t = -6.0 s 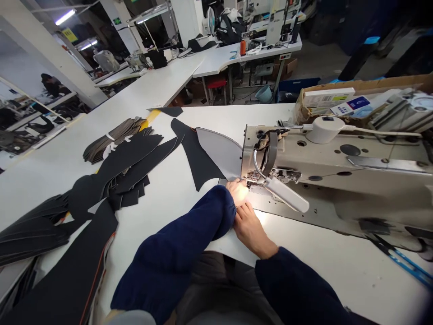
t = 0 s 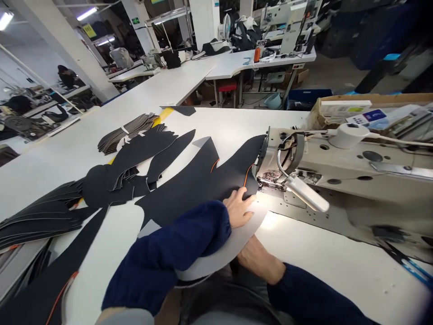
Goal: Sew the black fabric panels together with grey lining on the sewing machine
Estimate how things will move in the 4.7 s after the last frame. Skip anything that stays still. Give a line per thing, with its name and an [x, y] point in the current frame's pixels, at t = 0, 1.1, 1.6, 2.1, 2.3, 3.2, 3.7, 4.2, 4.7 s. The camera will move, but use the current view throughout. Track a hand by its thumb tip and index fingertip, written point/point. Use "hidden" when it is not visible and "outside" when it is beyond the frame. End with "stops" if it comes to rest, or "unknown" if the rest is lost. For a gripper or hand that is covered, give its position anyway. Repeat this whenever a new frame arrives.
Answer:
black panel with orange piping: [227, 181] [229, 183] [227, 183] [222, 184] [220, 182] [220, 174] [225, 164] [224, 158] [222, 155]
leaf-shaped black and grey fabric piece: [220, 248] [221, 240] [222, 247] [230, 214] [234, 202] [238, 189] [241, 181] [242, 173] [242, 168]
left hand: [252, 213]/[255, 197] [258, 200]/[257, 189] [253, 217]/[255, 197] [251, 219]/[254, 208] [253, 222]/[253, 211] [251, 210]/[253, 207] [248, 209]/[252, 206] unknown
right hand: [237, 244]/[227, 235] [236, 244]/[232, 232] [242, 249]/[236, 234] [244, 255]/[239, 237] [250, 247]/[243, 231] [242, 245]/[237, 229] [241, 236]/[236, 232] [240, 228]/[237, 226] [244, 221]/[241, 221]

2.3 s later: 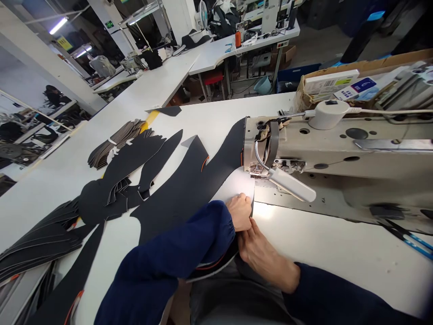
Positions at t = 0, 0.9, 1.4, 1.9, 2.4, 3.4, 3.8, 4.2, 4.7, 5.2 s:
black panel with orange piping: [210, 181] [209, 172] [213, 161] [211, 156] [208, 152] [200, 156] [199, 156] [195, 158] [196, 159] [195, 151]
leaf-shaped black and grey fabric piece: [227, 199] [229, 185] [231, 177] [232, 168] [231, 163] [226, 159] [225, 159] [223, 159] [223, 158] [223, 150]
left hand: [247, 217]/[247, 206] [244, 204]/[247, 201] [241, 204]/[245, 200] unknown
right hand: [246, 243]/[238, 227] [238, 242]/[232, 226] [237, 233]/[231, 229] [235, 224]/[232, 223] [239, 217]/[237, 217] [246, 207]/[244, 196] [250, 207]/[246, 196] [259, 206]/[254, 201] [259, 202]/[251, 198] [258, 198]/[253, 194]

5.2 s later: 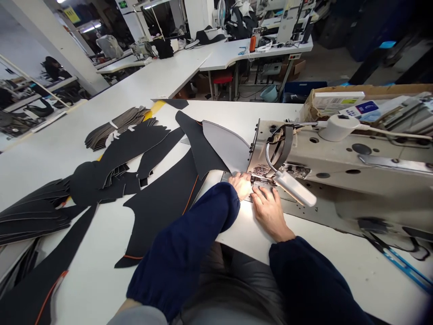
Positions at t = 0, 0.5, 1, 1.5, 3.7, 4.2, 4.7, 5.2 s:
black panel with orange piping: [200, 146] [198, 147] [197, 147] [188, 159] hidden hidden hidden hidden
black panel with orange piping: [164, 199] [164, 199] [164, 199] [164, 199] [195, 192] [205, 165] [205, 175] [206, 185]
leaf-shaped black and grey fabric piece: [227, 149] [225, 149] [222, 147] [217, 170] hidden hidden hidden hidden
leaf-shaped black and grey fabric piece: [159, 151] [159, 151] [159, 151] [159, 151] [166, 141] [172, 135] [198, 222] [211, 233]
left hand: [248, 186]/[248, 181] [250, 186]/[250, 187] [247, 184]/[249, 188] [225, 214]/[231, 213] [169, 154]/[166, 150] [150, 137]/[153, 120] [204, 197]/[208, 182] [241, 199]/[242, 188]
right hand: [256, 200]/[251, 195] [255, 200]/[250, 194] [252, 216]/[243, 204] [246, 215]/[244, 204] [218, 209]/[200, 201] [224, 179]/[213, 173] unknown

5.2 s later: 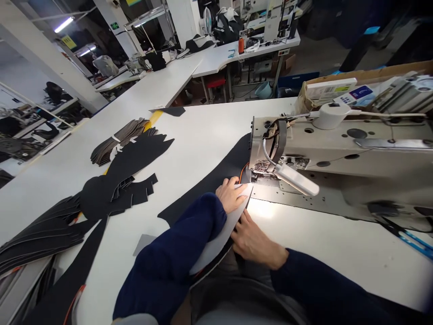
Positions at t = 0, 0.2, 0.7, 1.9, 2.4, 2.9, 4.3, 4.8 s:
black panel with orange piping: [210, 187] [210, 186] [213, 182] [213, 188] [214, 181] [216, 169] [215, 155] [212, 153]
leaf-shaped black and grey fabric piece: [220, 235] [221, 237] [226, 231] [231, 203] [234, 195] [237, 181] [238, 165] [237, 163]
left hand: [246, 196]/[246, 186] [246, 197]/[246, 189] [252, 190]/[251, 183] [245, 224]/[249, 204] [248, 218]/[250, 207] [250, 208]/[251, 198] unknown
right hand: [233, 235]/[231, 228] [232, 237]/[228, 228] [240, 225]/[237, 224] [239, 261]/[232, 242] [249, 242]/[241, 227] [244, 246]/[238, 231] [239, 221]/[235, 219] [242, 214]/[238, 210]

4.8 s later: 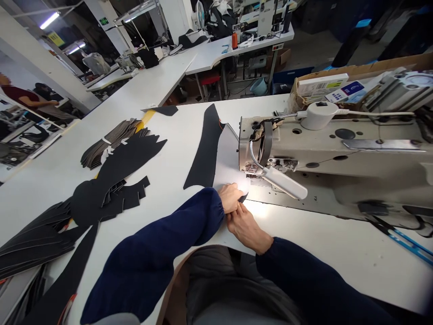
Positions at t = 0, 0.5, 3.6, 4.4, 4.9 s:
black panel with orange piping: [60, 289] [60, 289] [60, 289] [60, 289] outside
left hand: [238, 201]/[240, 199] [244, 194]/[244, 193] unknown
right hand: [235, 216]/[231, 211] [241, 207]/[234, 203] unknown

